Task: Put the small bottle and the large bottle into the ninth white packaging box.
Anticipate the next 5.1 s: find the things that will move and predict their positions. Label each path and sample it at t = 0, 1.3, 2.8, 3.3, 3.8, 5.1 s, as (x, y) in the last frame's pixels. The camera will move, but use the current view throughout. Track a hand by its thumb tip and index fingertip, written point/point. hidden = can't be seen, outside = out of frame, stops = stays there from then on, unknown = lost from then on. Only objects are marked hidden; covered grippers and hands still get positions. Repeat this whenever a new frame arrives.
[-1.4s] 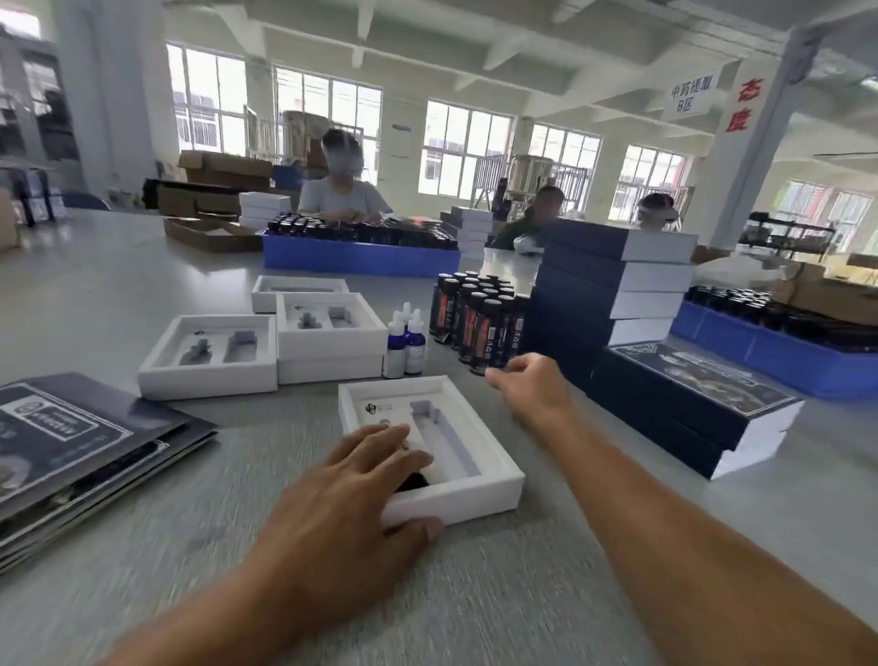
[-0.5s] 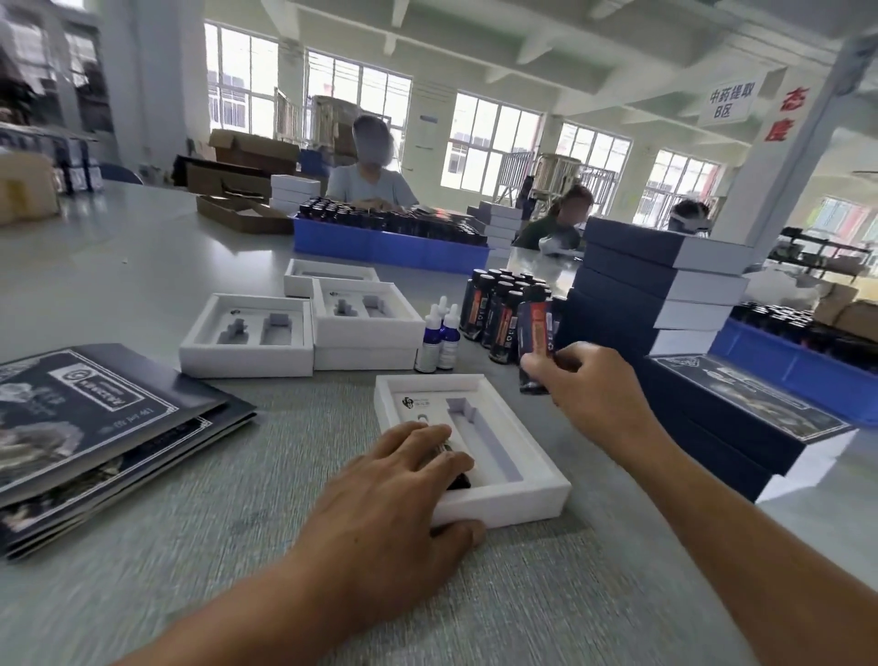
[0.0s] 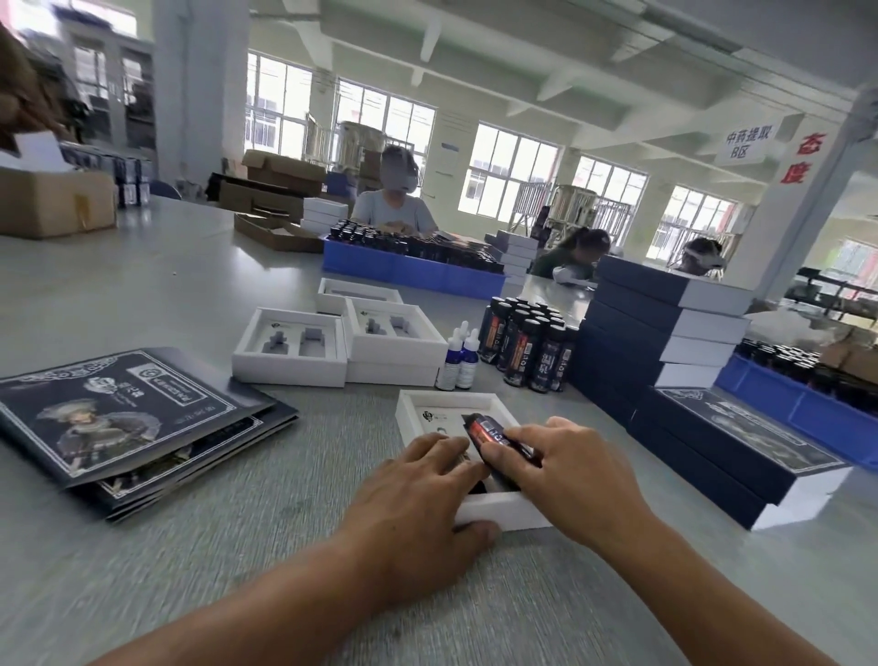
white foam tray: (464, 453) (469, 467) hidden hidden hidden (610, 531)
large black bottle: (497, 442) (492, 459) hidden hidden hidden (599, 500)
small blue dropper bottle: (469, 484) (469, 484) hidden hidden hidden (632, 530)
navy printed box sleeve: (123, 409) (123, 409) (123, 409) hidden hidden (363, 491)
left hand: (500, 523)/(489, 446) (508, 538)/(486, 473) unknown

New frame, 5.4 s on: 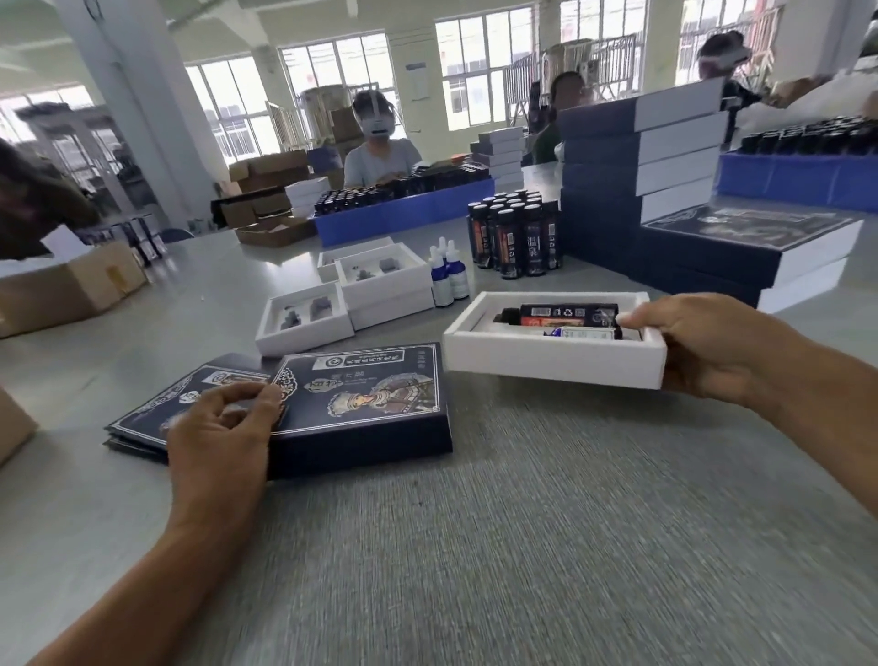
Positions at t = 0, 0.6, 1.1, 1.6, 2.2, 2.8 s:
white foam tray: (554, 341) (529, 366) (543, 389) (525, 401) (502, 404) (515, 395)
large black bottle: (560, 317) (526, 344) (523, 364) (511, 373) (478, 376) (487, 370)
small blue dropper bottle: (576, 334) (545, 367) (556, 388) (539, 405) (485, 409) (498, 400)
navy printed box sleeve: (359, 402) (346, 399) (352, 408) (375, 410) (384, 410) (402, 405)
left hand: (273, 381)/(271, 382) (261, 385)/(256, 391) (266, 389)/(265, 387) (315, 399)/(307, 381) (332, 403)/(322, 378) (353, 401)/(326, 359)
right hand: (615, 328)/(616, 326) (580, 352)/(584, 339) (580, 364)/(574, 341) (563, 355)/(568, 363) (538, 370)/(524, 357) (537, 375)/(526, 357)

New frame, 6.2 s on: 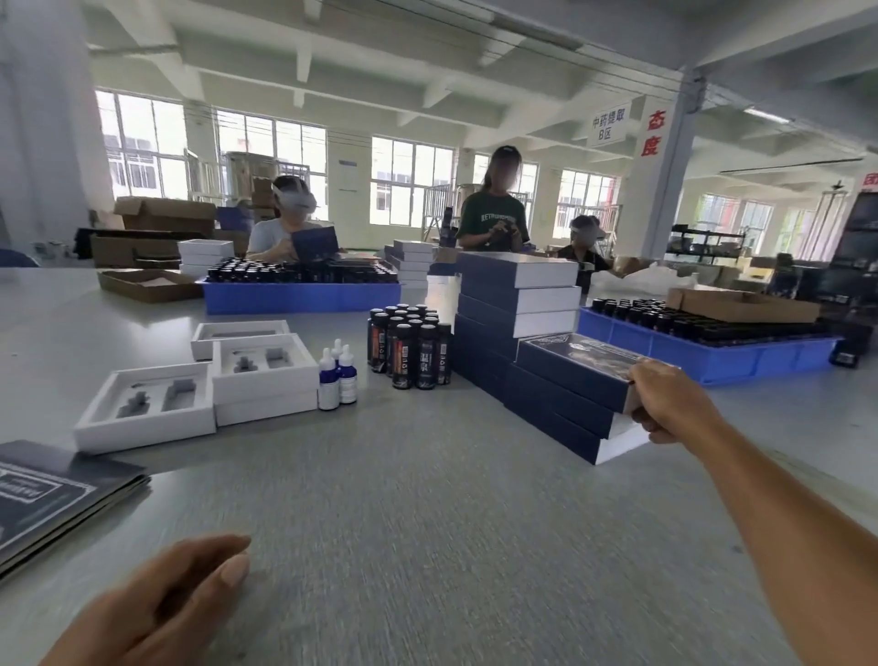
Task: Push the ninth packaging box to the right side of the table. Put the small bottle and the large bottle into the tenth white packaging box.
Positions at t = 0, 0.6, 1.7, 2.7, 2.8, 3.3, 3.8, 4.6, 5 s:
white foam tray: (263, 367) (263, 367) (261, 468) (286, 468) (290, 471) (269, 484) (261, 481) hidden hidden
small blue dropper bottle: (347, 378) (347, 378) (347, 378) (348, 378) (353, 382) (273, 476) (273, 504) (284, 504) (284, 504)

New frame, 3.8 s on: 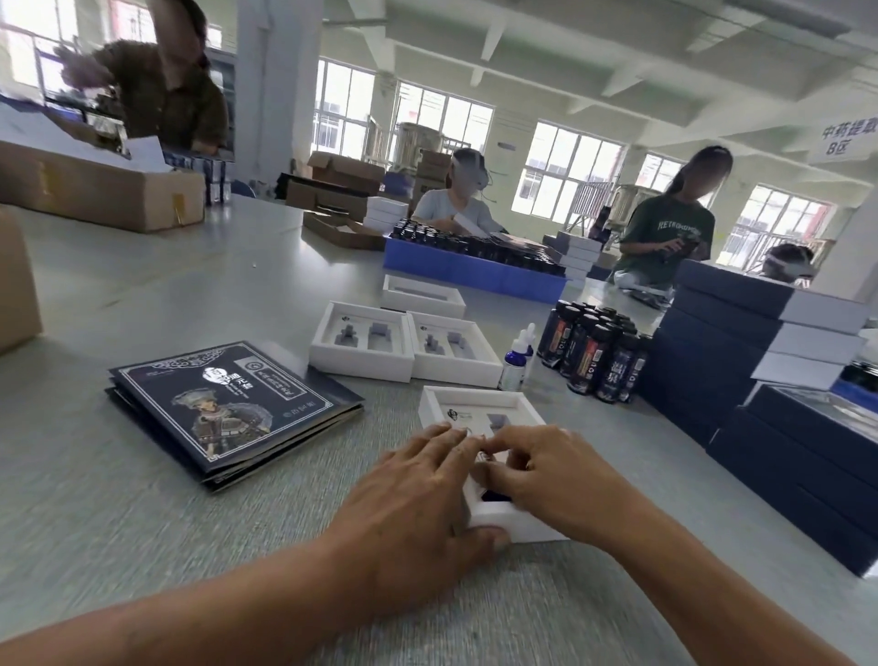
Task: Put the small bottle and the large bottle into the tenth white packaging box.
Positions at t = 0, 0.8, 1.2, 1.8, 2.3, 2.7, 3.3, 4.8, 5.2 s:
white foam tray: (491, 453) hidden hidden (529, 467) (512, 466) (511, 468) (510, 470) (497, 491) (523, 497)
large black bottle: hidden (623, 365) (618, 364) (623, 370) (534, 458) (538, 462) (533, 467) (522, 474) (541, 477)
right hand: (470, 460)/(467, 444) (606, 397)/(615, 400) (598, 379)/(620, 385) (605, 382)/(621, 399) (522, 452)/(538, 450) (527, 470)/(538, 432) (551, 467)/(543, 444) (565, 482)/(539, 460) unknown

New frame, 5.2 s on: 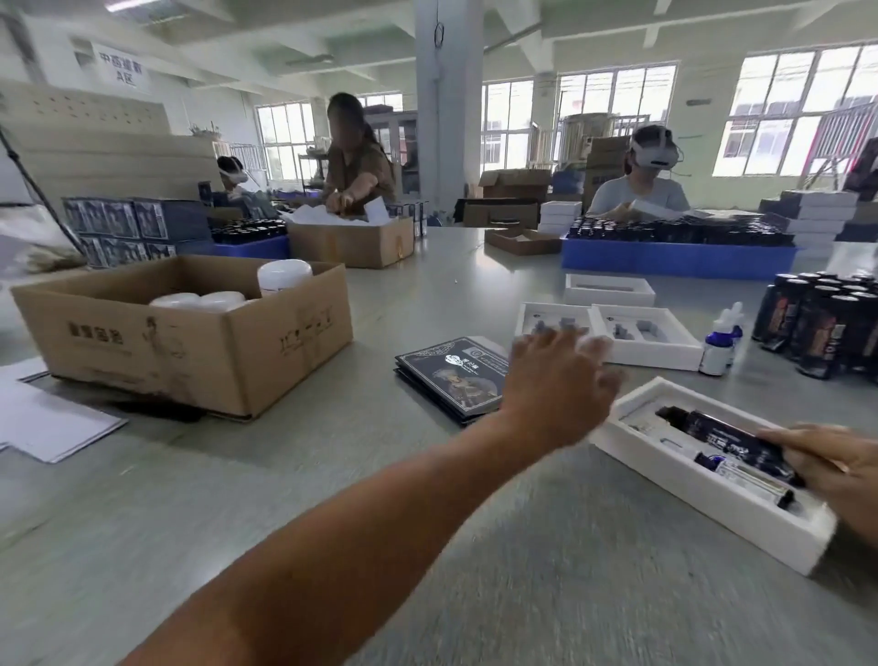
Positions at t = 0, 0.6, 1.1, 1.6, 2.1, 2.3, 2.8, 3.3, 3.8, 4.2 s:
white foam tray: (732, 460) (779, 473) (821, 485) (833, 491) outside outside (862, 513) (877, 524) hidden hidden
small blue dropper bottle: hidden hidden (854, 501) (877, 512) outside outside outside outside hidden hidden
large black bottle: (747, 441) (784, 447) (817, 452) (834, 461) outside outside (844, 478) (848, 484) hidden hidden
navy printed box sleeve: (456, 371) (518, 393) (610, 426) (620, 430) (591, 428) (587, 426) (583, 430) (605, 442) (688, 478) (691, 460)

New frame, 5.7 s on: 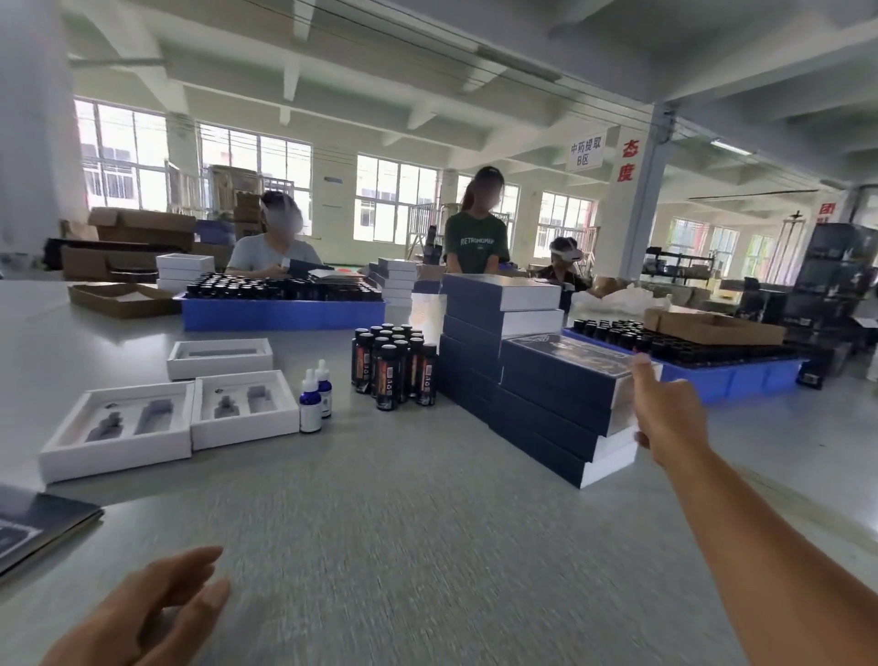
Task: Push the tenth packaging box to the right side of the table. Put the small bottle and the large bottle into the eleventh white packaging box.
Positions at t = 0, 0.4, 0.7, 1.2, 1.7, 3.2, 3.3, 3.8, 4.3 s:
navy printed box sleeve: (576, 373) (524, 362) stops
white foam tray: (244, 408) (244, 408) (244, 408) (244, 408) (236, 414) (264, 514) (255, 520) (247, 520) (260, 498)
white foam tray: (121, 430) (121, 430) (121, 430) (121, 430) (100, 439) (81, 521) stops
small blue dropper bottle: (310, 405) (310, 405) (310, 405) (310, 405) (305, 408) (300, 489) (293, 499) (272, 530) (280, 532)
left hand: (228, 607)/(232, 564) (240, 637)/(261, 602) (248, 632)/(258, 588) (217, 434)/(198, 397) (208, 439)/(201, 429) (289, 612)/(304, 522) (284, 592)/(286, 510) (274, 584)/(264, 508) (313, 567)/(274, 473)
right hand: (646, 357)/(655, 395) (460, 415)/(476, 455) (327, 475)/(345, 492) (309, 429)/(338, 412) (286, 421)/(310, 400) (271, 518)/(305, 458) (259, 519)/(293, 462) (249, 528)/(252, 511) (264, 533)/(272, 534)

